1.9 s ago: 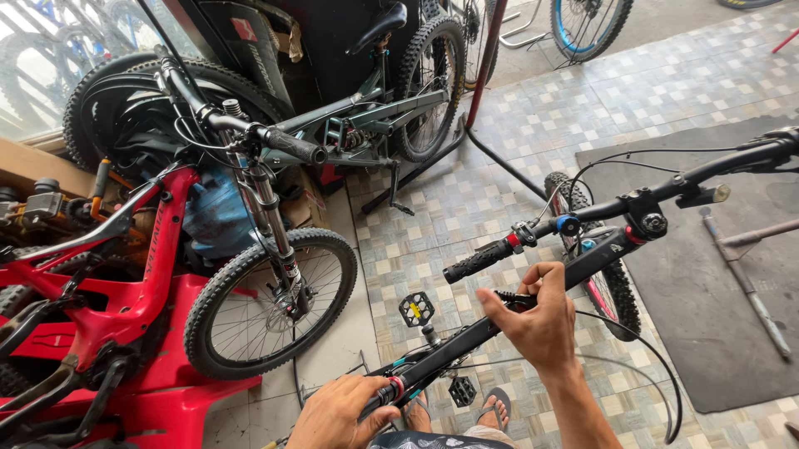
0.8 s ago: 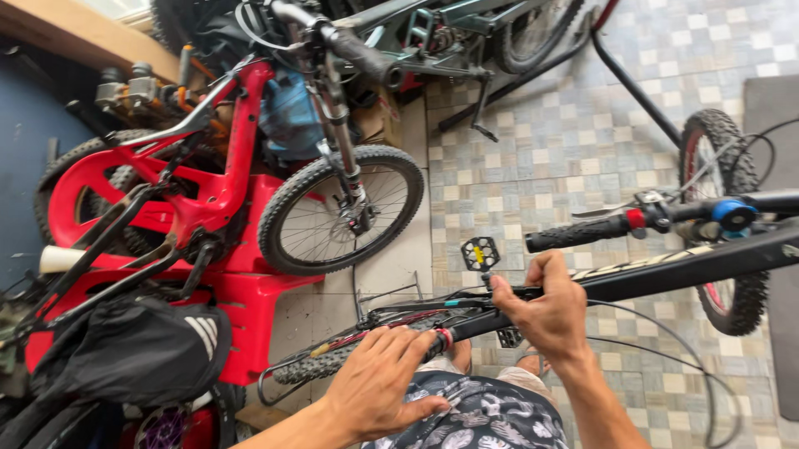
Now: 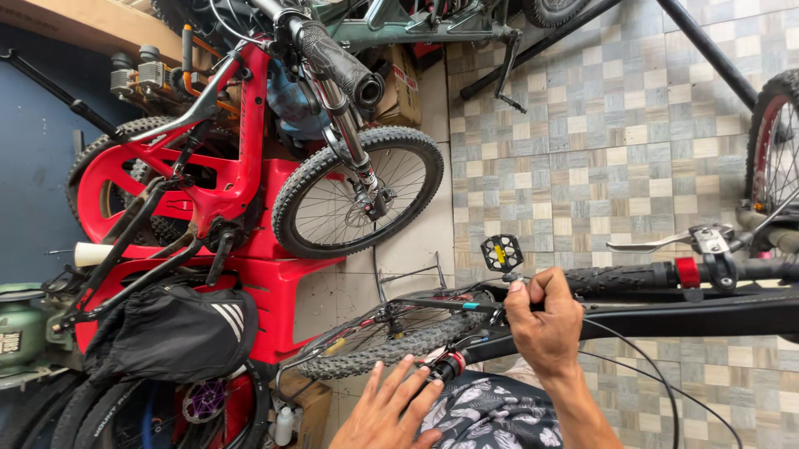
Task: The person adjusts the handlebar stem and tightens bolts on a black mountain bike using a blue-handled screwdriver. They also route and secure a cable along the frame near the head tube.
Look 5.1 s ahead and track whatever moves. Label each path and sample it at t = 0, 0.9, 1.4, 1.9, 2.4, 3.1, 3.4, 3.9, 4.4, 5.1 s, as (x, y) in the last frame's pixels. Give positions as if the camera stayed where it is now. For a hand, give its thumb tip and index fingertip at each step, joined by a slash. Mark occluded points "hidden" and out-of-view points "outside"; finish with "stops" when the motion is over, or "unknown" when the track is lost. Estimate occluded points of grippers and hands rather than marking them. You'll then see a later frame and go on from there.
black mountain bike: (599, 321) (585, 285) (574, 258) (582, 277) (586, 284) (571, 282) (567, 271) (560, 281) (566, 263) (577, 224)
black remote lever with cable: (531, 299) (516, 292) (529, 301) (540, 302) (551, 309) (528, 287) (528, 286) hidden hidden (539, 239)
left hand: (438, 435)/(435, 381) (465, 361)/(457, 317) (432, 311)/(421, 276) (418, 309)/(404, 277) (361, 319)/(359, 273) (396, 398)/(384, 327) (394, 387)/(382, 323) (394, 344)/(396, 324) (435, 322)/(430, 284) (311, 302)/(309, 268)
right hand: (516, 281)/(533, 298) (497, 276)/(517, 289) (497, 291)/(537, 283) (517, 286)/(548, 291) (537, 287)/(554, 300) (520, 277)/(533, 278) (521, 274)/(532, 280) (516, 275)/(526, 278) (514, 261)/(532, 266) (527, 225)/(544, 227)

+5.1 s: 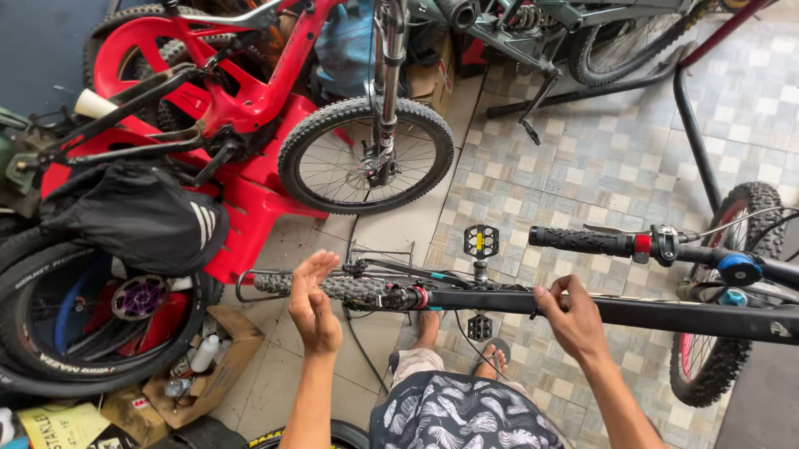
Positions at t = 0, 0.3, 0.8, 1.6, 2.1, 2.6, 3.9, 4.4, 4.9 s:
black mountain bike: (587, 308) (607, 299) (627, 290) (577, 288) (536, 286) (529, 304) (538, 333) stops
black remote lever with cable: (544, 307) (560, 317) (578, 323) (526, 310) (494, 278) (473, 294) (495, 328) (554, 376) outside
left hand: (315, 295)/(322, 256) (343, 325)/(357, 297) (378, 333)/(393, 317) (290, 291)/(299, 273) (357, 310)/(360, 250) (321, 290)/(330, 283) (372, 350)/(368, 329) (427, 426)/(424, 413) (382, 390)/(382, 381)
right hand: (539, 290)/(553, 296) (547, 300)/(567, 309) (568, 302)/(587, 308) (515, 291)/(540, 299) (481, 268)/(498, 269) (471, 281)/(480, 284) (476, 318)/(499, 320) (577, 347)/(592, 359) outside

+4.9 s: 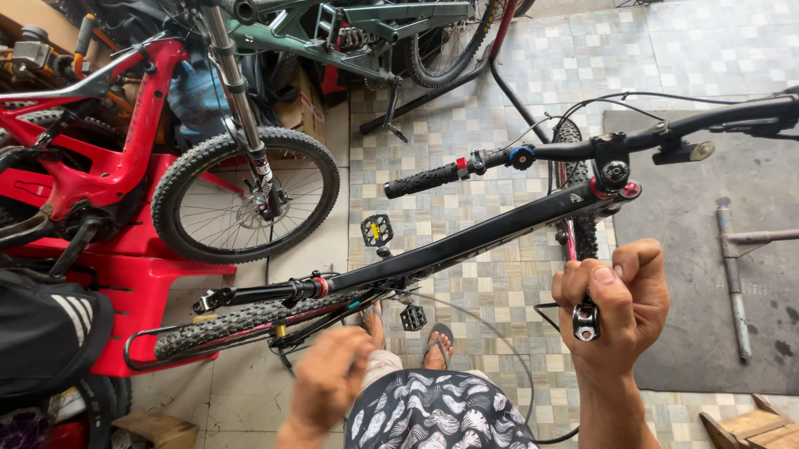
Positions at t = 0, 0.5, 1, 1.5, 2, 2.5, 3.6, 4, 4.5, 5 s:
black mountain bike: (468, 242) (487, 259) (504, 301) (507, 311) (501, 309) (494, 296) (454, 269) stops
black remote lever with cable: (586, 317) (459, 261) (452, 312) (452, 320) (445, 318) (439, 317) (521, 268) (542, 256) (544, 242) (534, 246)
left hand: (368, 345)/(365, 339) (314, 331)/(298, 297) (308, 403)/(300, 379) (328, 388)/(320, 376) (338, 386)/(334, 382) (345, 391)/(337, 370) (436, 386)/(430, 381) (439, 367)/(434, 366) (440, 365)/(436, 364) (431, 357)/(427, 357)
right hand: (600, 271)/(620, 279) (442, 254)/(460, 249) (436, 300)/(455, 299) (445, 312)/(452, 316) (441, 315)/(447, 315) (424, 311)/(442, 310) (505, 253)/(524, 276) (531, 223)/(539, 246) (546, 207)/(538, 226) (540, 221)/(532, 228)

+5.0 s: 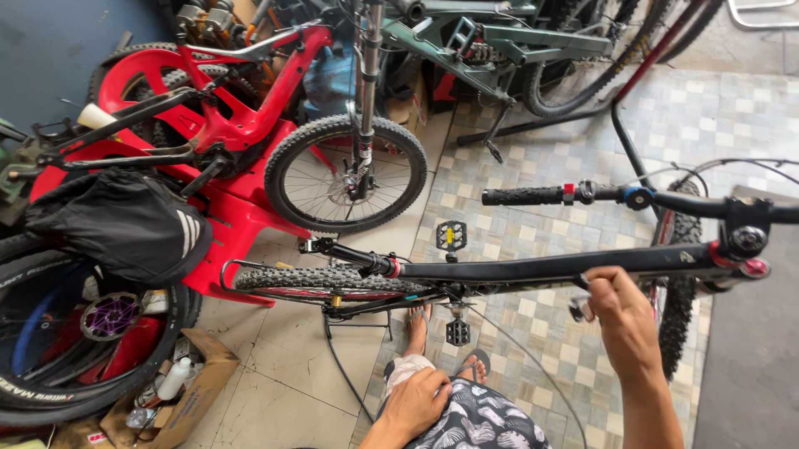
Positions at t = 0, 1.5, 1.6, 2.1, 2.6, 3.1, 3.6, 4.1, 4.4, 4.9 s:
black mountain bike: (549, 268) (762, 415) (792, 418) (696, 354) outside outside (699, 409) outside stops
black remote lever with cable: (583, 309) hidden hidden outside outside outside outside outside outside outside
left hand: (449, 388)/(445, 387) outside outside outside outside outside outside outside outside outside
right hand: (596, 287)/(586, 292) outside outside outside outside outside outside outside outside outside

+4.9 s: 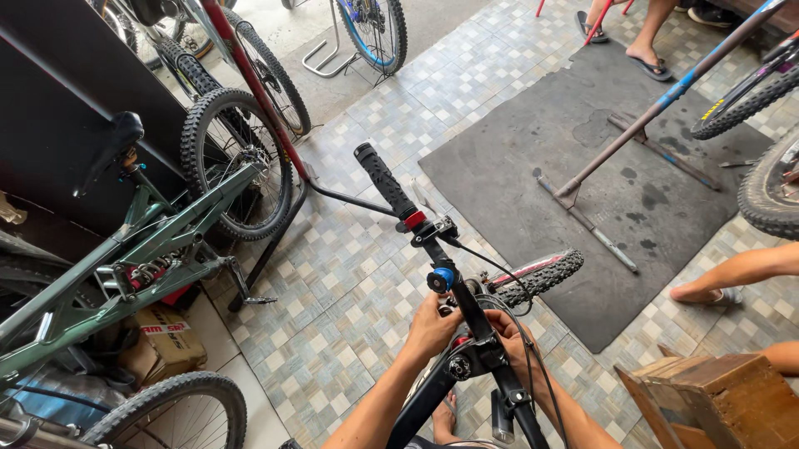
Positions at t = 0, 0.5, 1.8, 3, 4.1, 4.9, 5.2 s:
black remote lever with cable: (449, 307) (363, 242) (447, 247) (388, 213) (387, 230) (470, 297) (530, 315)
left hand: (464, 307)/(457, 302) (351, 236)/(361, 244) (441, 241)/(460, 249) (373, 208)/(375, 217) (375, 228)/(370, 234) (480, 284)/(476, 288) (480, 277)/(475, 275)
right hand: (482, 326)/(475, 314) (515, 335)/(506, 323) (528, 284)/(526, 272) (551, 283)/(543, 274) (544, 287)/(543, 284) (501, 316)/(493, 315) (552, 328)/(544, 331)

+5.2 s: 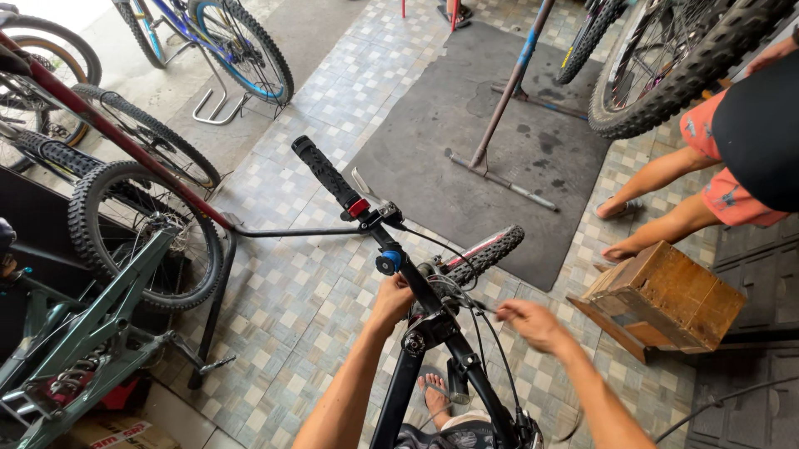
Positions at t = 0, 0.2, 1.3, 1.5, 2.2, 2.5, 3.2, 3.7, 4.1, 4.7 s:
black mountain bike: (417, 349) (417, 349) (417, 349) (417, 349) (417, 349) (417, 349) (417, 349) (429, 368) (429, 359) (418, 354)
black remote lever with cable: (481, 307) (500, 291) (449, 264) (444, 260) (404, 257) (405, 250) (396, 247) (399, 247) (392, 237) (336, 266)
left hand: (426, 283)/(422, 283) (427, 264)/(427, 263) (418, 272)/(416, 251) (411, 270)/(407, 247) (387, 261)/(395, 251) (400, 255)/(395, 244) (409, 238)/(407, 244) (413, 235)/(409, 249) (405, 233)/(400, 236) (337, 253)/(338, 261)
right hand: (502, 314)/(496, 318) (521, 296)/(519, 299) (440, 274)/(435, 248) (441, 267)/(435, 250) (432, 246)/(439, 246) (433, 248)/(440, 251) (473, 277)/(472, 257) (543, 362)/(558, 340) (553, 438)/(551, 404) (568, 357)/(564, 313)

